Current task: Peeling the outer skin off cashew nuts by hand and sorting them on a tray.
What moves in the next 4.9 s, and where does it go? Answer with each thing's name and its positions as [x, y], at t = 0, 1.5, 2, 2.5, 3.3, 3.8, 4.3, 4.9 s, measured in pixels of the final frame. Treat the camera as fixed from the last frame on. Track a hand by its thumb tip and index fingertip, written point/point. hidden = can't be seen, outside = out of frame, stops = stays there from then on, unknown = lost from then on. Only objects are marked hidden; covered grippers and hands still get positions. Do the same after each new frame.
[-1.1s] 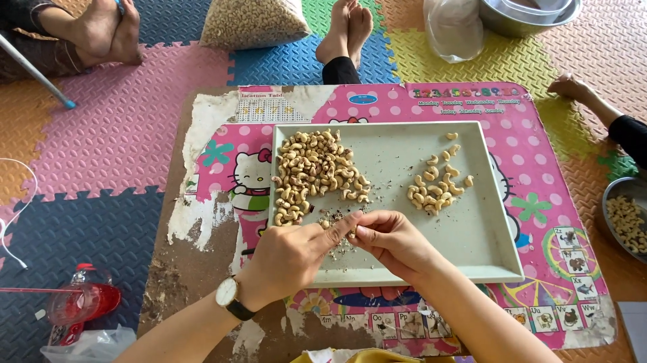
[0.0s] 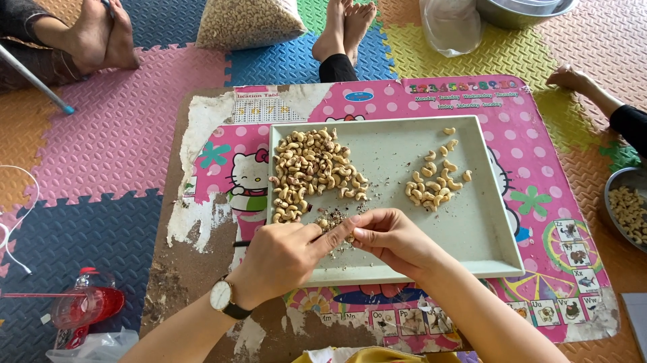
left hand: [324, 237]/[353, 215] [332, 249]/[354, 213] [330, 247]/[356, 214] [327, 245]/[353, 213] [327, 236]/[343, 204] [320, 233]/[344, 204] [320, 231]/[345, 209] [326, 231]/[348, 211]
right hand: [358, 233]/[353, 224] [358, 234]/[353, 225] [358, 234]/[353, 226] [357, 235]/[353, 228] [355, 233]/[344, 220] stops

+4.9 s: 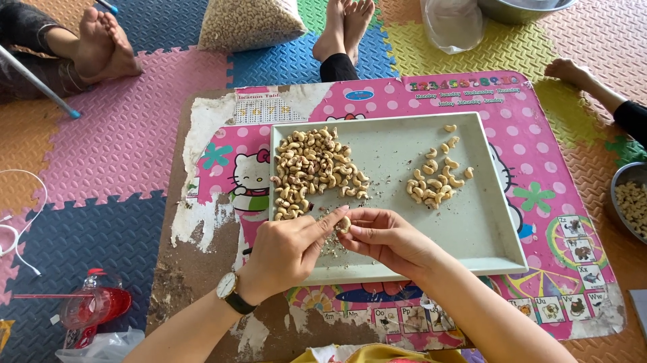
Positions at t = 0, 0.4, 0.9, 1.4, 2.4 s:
left hand: [327, 230]/[348, 209] [329, 231]/[348, 211] [322, 242]/[348, 208] stops

